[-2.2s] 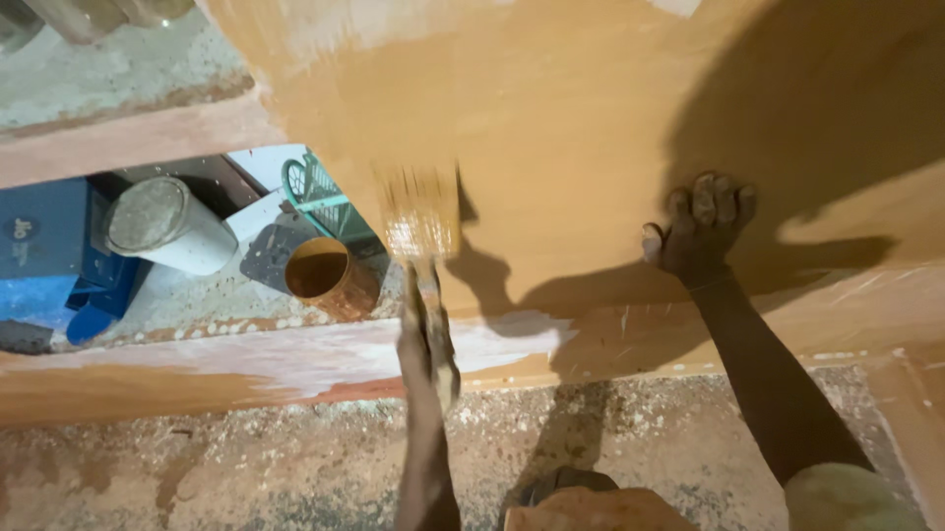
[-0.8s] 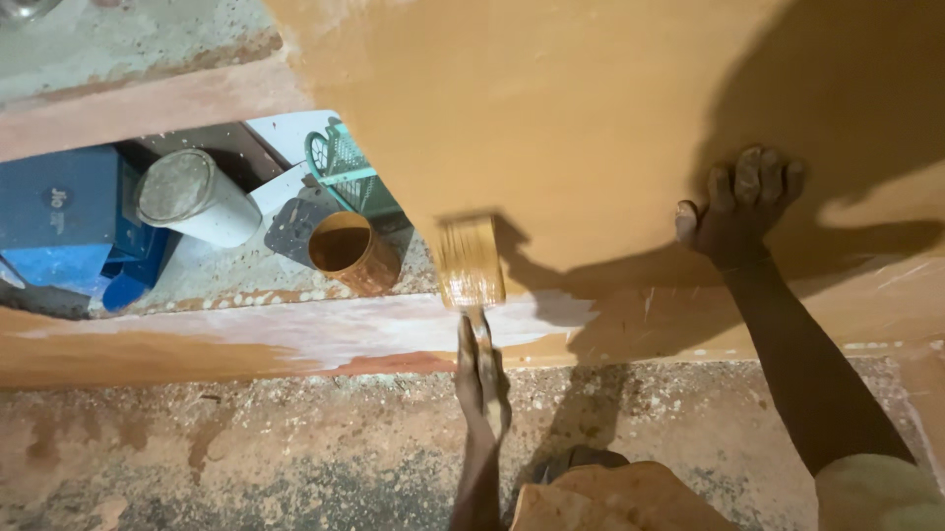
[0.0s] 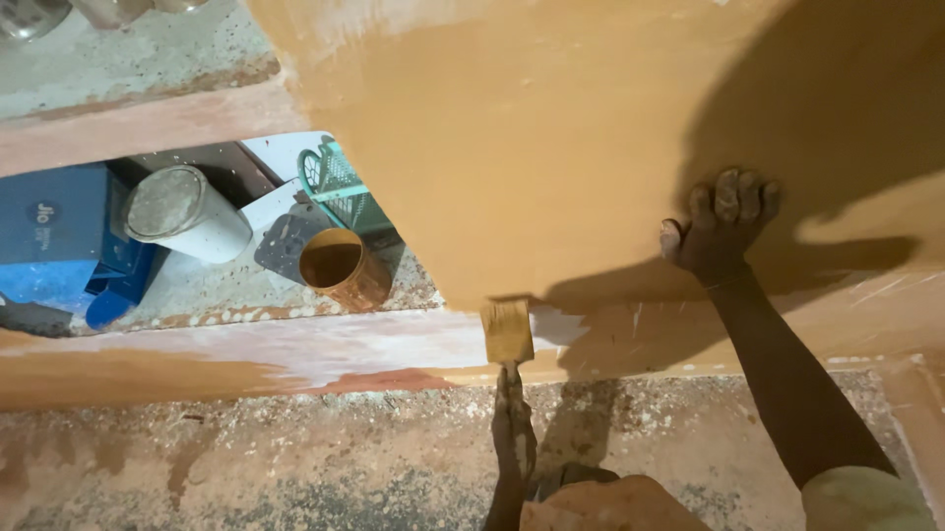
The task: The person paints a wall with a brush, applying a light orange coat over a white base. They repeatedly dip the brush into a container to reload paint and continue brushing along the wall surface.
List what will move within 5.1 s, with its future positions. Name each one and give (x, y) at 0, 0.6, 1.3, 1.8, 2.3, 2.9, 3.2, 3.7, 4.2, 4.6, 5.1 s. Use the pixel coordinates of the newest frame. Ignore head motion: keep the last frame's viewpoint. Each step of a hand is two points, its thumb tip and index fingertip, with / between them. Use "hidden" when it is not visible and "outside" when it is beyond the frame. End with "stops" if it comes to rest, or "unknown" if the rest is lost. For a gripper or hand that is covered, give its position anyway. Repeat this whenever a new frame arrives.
wide paintbrush coated in orange paint: (508, 344) (556, 280) (628, 174) (601, 332) (626, 217) (605, 323) (460, 338) (627, 338) (439, 341) (564, 318) (467, 317)
left hand: (510, 394)/(504, 364) (545, 331)/(538, 302) (576, 274)/(578, 229) (578, 383)/(575, 353) (585, 292)/(602, 271) (576, 368)/(579, 349) (485, 381)/(478, 368) (614, 369)/(616, 352) (457, 384)/(459, 366) (588, 365)/(581, 340) (467, 373)/(472, 346)
right hand: (670, 219)/(700, 190) (666, 226)/(697, 194) (664, 225)/(695, 183) (659, 220)/(689, 186) (667, 212)/(694, 179) (673, 213)/(702, 186) (677, 219)/(706, 186) (680, 221)/(707, 178) (683, 220)/(715, 178) (676, 213)/(705, 181) (675, 214)/(705, 184)

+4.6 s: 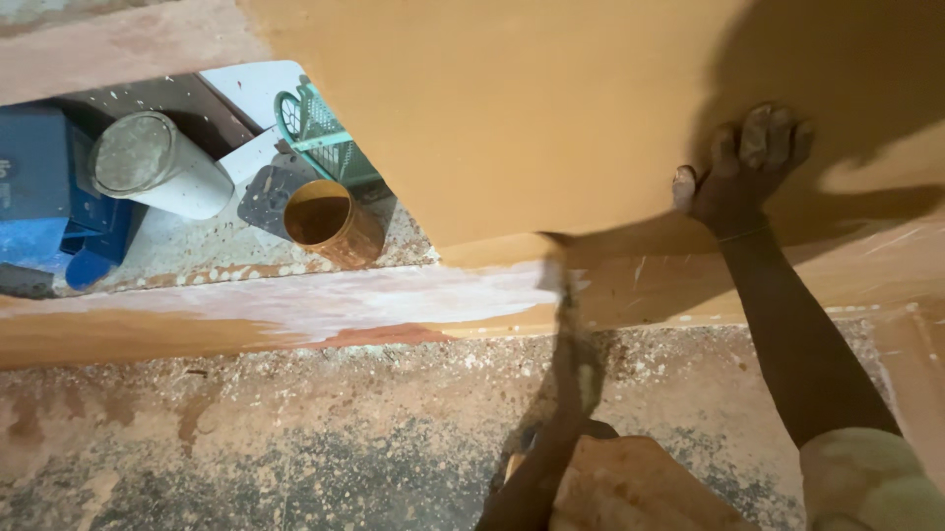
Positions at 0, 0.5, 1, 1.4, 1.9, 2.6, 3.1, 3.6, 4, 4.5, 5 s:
wide paintbrush coated in orange paint: (565, 280) (465, 281) (548, 269) (561, 256) (449, 267) (416, 275) (596, 241) (484, 259) (459, 243) (541, 215) (411, 207)
left hand: (590, 329)/(583, 303) (466, 338)/(471, 311) (570, 312)/(566, 290) (544, 313)/(555, 299) (460, 338)/(467, 318) (451, 338)/(442, 310) (589, 310)/(597, 291) (479, 340)/(478, 300) (497, 301)/(477, 267) (531, 316)/(525, 271) (433, 296)/(447, 268)

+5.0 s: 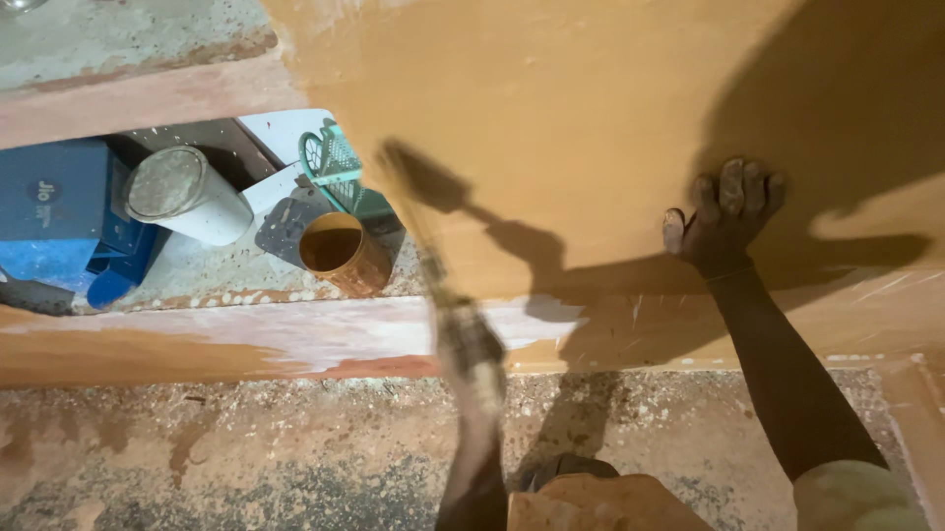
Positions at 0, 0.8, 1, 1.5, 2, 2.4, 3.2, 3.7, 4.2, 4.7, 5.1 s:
wide paintbrush coated in orange paint: (418, 233) (306, 245) (392, 207) (465, 327) (423, 181) (500, 337) (533, 291) (575, 250) (600, 284) (615, 270) (684, 143)
left hand: (434, 316)/(448, 290) (356, 346)/(353, 303) (406, 314)/(391, 272) (457, 379)/(461, 352) (416, 307)/(413, 257) (499, 375)/(493, 345) (535, 354)/(527, 320) (546, 345)/(560, 308) (596, 340)/(600, 315) (581, 358)/(595, 323) (617, 286)/(649, 302)

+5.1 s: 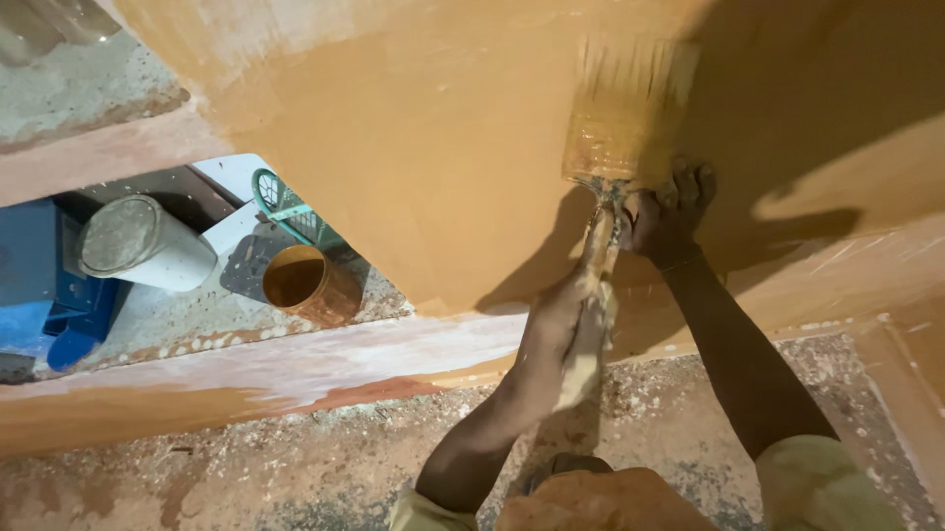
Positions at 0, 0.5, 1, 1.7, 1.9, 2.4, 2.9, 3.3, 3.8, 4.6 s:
wide paintbrush coated in orange paint: (614, 148) (544, 323) (529, 314) (453, 338) (536, 323) (456, 347) (524, 325) (498, 318) (412, 313) (434, 309)
left hand: (568, 294)/(602, 307) (534, 374)/(541, 351) (509, 355)/(513, 338) (480, 384)/(471, 366) (557, 379)/(558, 353) (464, 388)/(461, 370) (545, 375)/(543, 348) (501, 376)/(495, 356) (433, 387)/(419, 360) (439, 389)/(430, 357)
right hand: (614, 208)/(640, 176) (613, 202)/(640, 178) (628, 205)/(653, 187) (635, 215)/(654, 177) (635, 211)/(657, 174) (638, 210)/(662, 173) (637, 211)/(660, 173) (639, 209)/(660, 167) (638, 204)/(660, 168) (640, 208)/(663, 176)

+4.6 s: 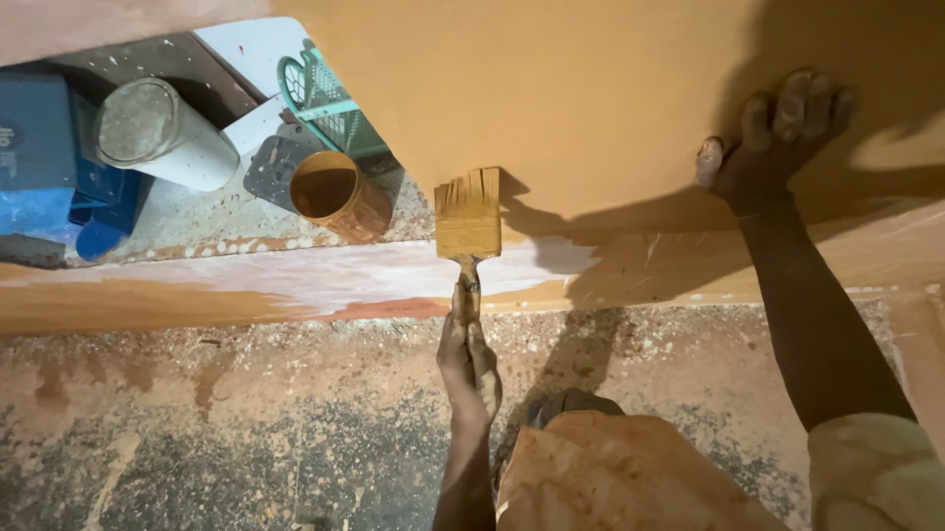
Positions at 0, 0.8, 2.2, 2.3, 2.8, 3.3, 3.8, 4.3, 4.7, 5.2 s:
wide paintbrush coated in orange paint: (468, 236) (509, 234) (572, 275) (577, 287) (641, 194) (627, 274) (595, 199) (558, 248) (527, 192) (507, 272)
left hand: (467, 320)/(460, 286) (506, 329)/(493, 285) (571, 326)/(566, 301) (572, 330)/(572, 305) (601, 286)/(610, 252) (613, 319)/(612, 293) (568, 279)/(570, 248) (544, 313)/(543, 282) (520, 290)/(511, 253) (495, 323)/(498, 300)

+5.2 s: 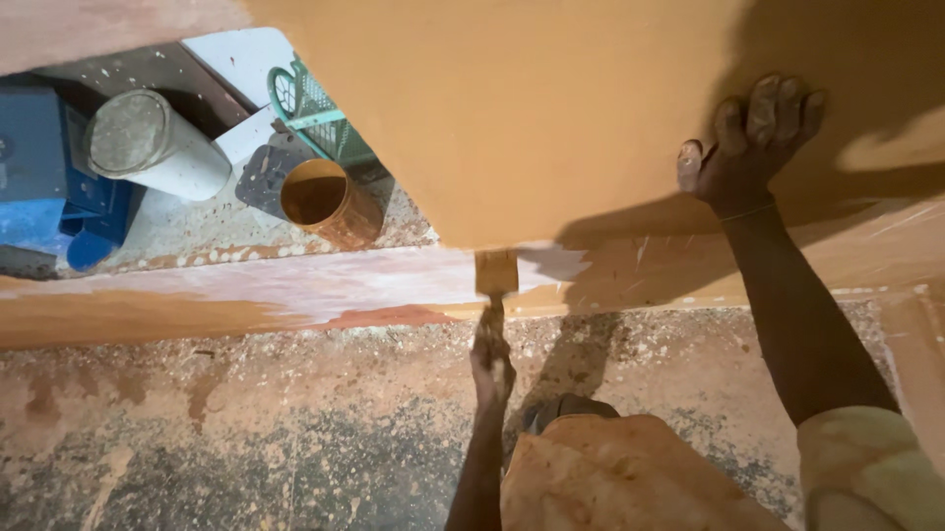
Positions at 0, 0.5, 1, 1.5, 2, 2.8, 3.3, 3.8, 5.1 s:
wide paintbrush coated in orange paint: (496, 279) (453, 209) (459, 280) (353, 143) (495, 306) (505, 191) (546, 243) (624, 186) (352, 224)
left hand: (485, 330)/(488, 306) (451, 299)/(439, 263) (453, 332)/(454, 306) (377, 293)/(351, 234) (490, 346)/(481, 318) (494, 286)/(487, 248) (534, 322)/(542, 289) (599, 271)/(609, 251) (411, 301)/(390, 268)
right hand: (698, 138)/(731, 101) (700, 137)/(737, 105) (703, 139)/(736, 104) (699, 130)/(734, 102) (694, 132)/(732, 107) (695, 140)/(732, 109) (693, 141)/(727, 114) (693, 143)/(729, 114) (692, 149)/(722, 125)

